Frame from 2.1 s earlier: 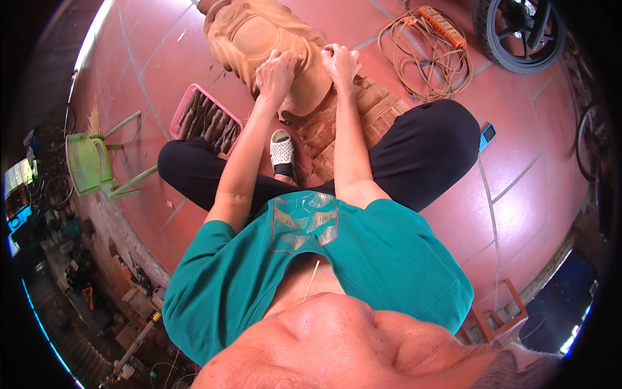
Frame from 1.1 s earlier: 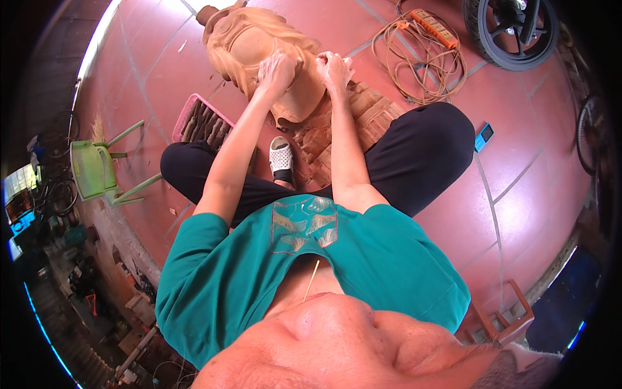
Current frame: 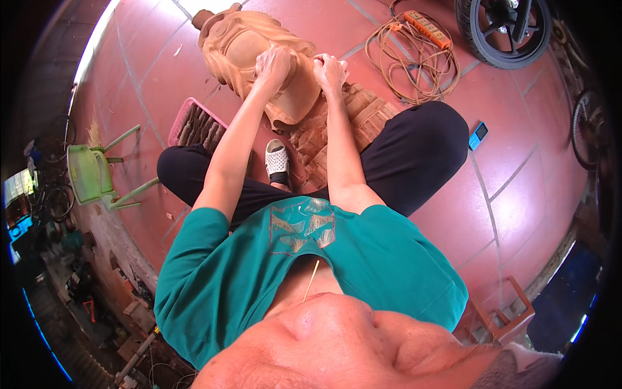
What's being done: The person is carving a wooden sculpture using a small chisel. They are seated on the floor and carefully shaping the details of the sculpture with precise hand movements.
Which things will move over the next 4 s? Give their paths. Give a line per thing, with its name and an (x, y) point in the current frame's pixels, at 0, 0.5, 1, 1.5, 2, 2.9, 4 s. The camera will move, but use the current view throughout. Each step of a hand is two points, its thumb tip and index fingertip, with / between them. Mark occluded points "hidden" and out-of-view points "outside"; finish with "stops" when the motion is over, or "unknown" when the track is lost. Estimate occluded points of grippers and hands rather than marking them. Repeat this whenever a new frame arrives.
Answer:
small carving chisel: (274, 68) (269, 63) (272, 73) (270, 86) (248, 112) (270, 96) (270, 93)
left hand: (288, 56)/(283, 60) (284, 50)/(280, 54) (286, 59)/(283, 60) (285, 73)/(284, 72) (266, 94)/(261, 97) (283, 80)/(278, 78) (284, 77)/(280, 79)

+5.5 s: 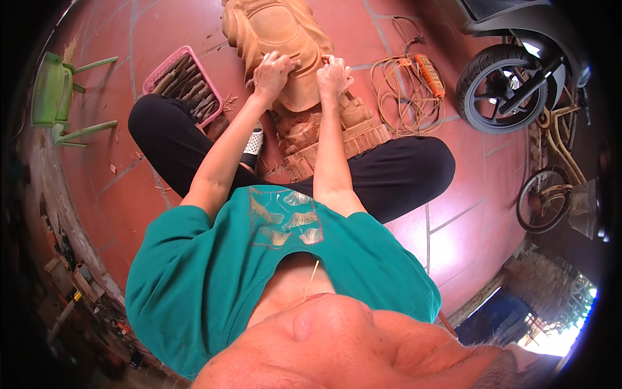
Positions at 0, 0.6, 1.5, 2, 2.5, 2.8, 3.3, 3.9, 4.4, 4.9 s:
small carving chisel: (275, 72) (276, 77) (279, 69) (279, 69) (276, 68) (279, 58) (271, 72) (276, 73) (278, 72) (297, 58)
left hand: (295, 62)/(288, 62) (298, 66)/(291, 67) (301, 57)/(294, 58) (300, 56)/(294, 57) (296, 57)/(290, 58) (298, 48)/(292, 50) (291, 61)/(285, 61) (297, 62)/(291, 64) (300, 62)/(293, 63) (292, 59)/(295, 53)
right hand: (326, 66)/(324, 58) (326, 67)/(323, 59) (326, 66)/(323, 59) (325, 67)/(322, 60) (325, 66)/(321, 60) (324, 66)/(321, 59) (324, 67)/(321, 61) (325, 66)/(322, 60) (327, 63)/(326, 58) (309, 54)/(306, 54)

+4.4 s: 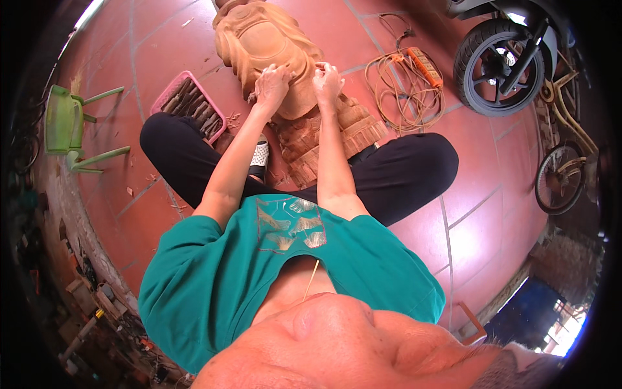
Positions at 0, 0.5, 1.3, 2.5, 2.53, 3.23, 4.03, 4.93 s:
small carving chisel: (272, 85) (288, 69) (311, 69) (296, 75) (298, 75) (291, 78) (288, 72) (283, 71)
left hand: (291, 72)/(285, 74) (283, 70)/(285, 64) (280, 94)/(270, 89) (277, 97)/(270, 93) stops
right hand: (318, 69)/(317, 64) (298, 63)/(295, 64) (296, 76)/(301, 70) (276, 78)/(281, 75) (276, 78)/(282, 75) (274, 81)/(277, 77) (270, 78)/(274, 73) (263, 79)/(269, 73)

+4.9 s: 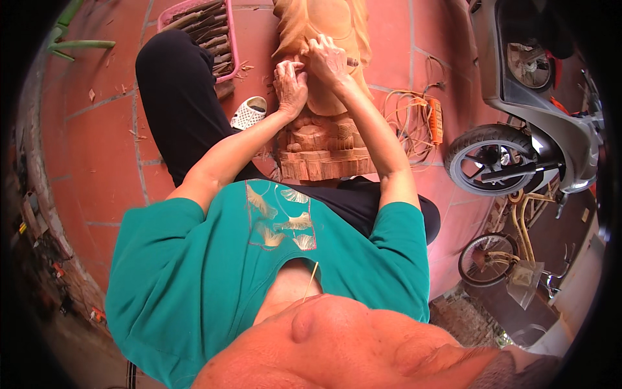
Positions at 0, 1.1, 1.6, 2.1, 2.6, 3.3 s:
small carving chisel: (328, 57) (336, 62) (351, 75) (333, 63) (346, 69) (354, 74)
right hand: (305, 52)/(314, 49) (312, 56)/(318, 53) (329, 68)/(338, 67) (309, 57)/(320, 55) (322, 66)/(332, 64) (335, 67)/(343, 66)

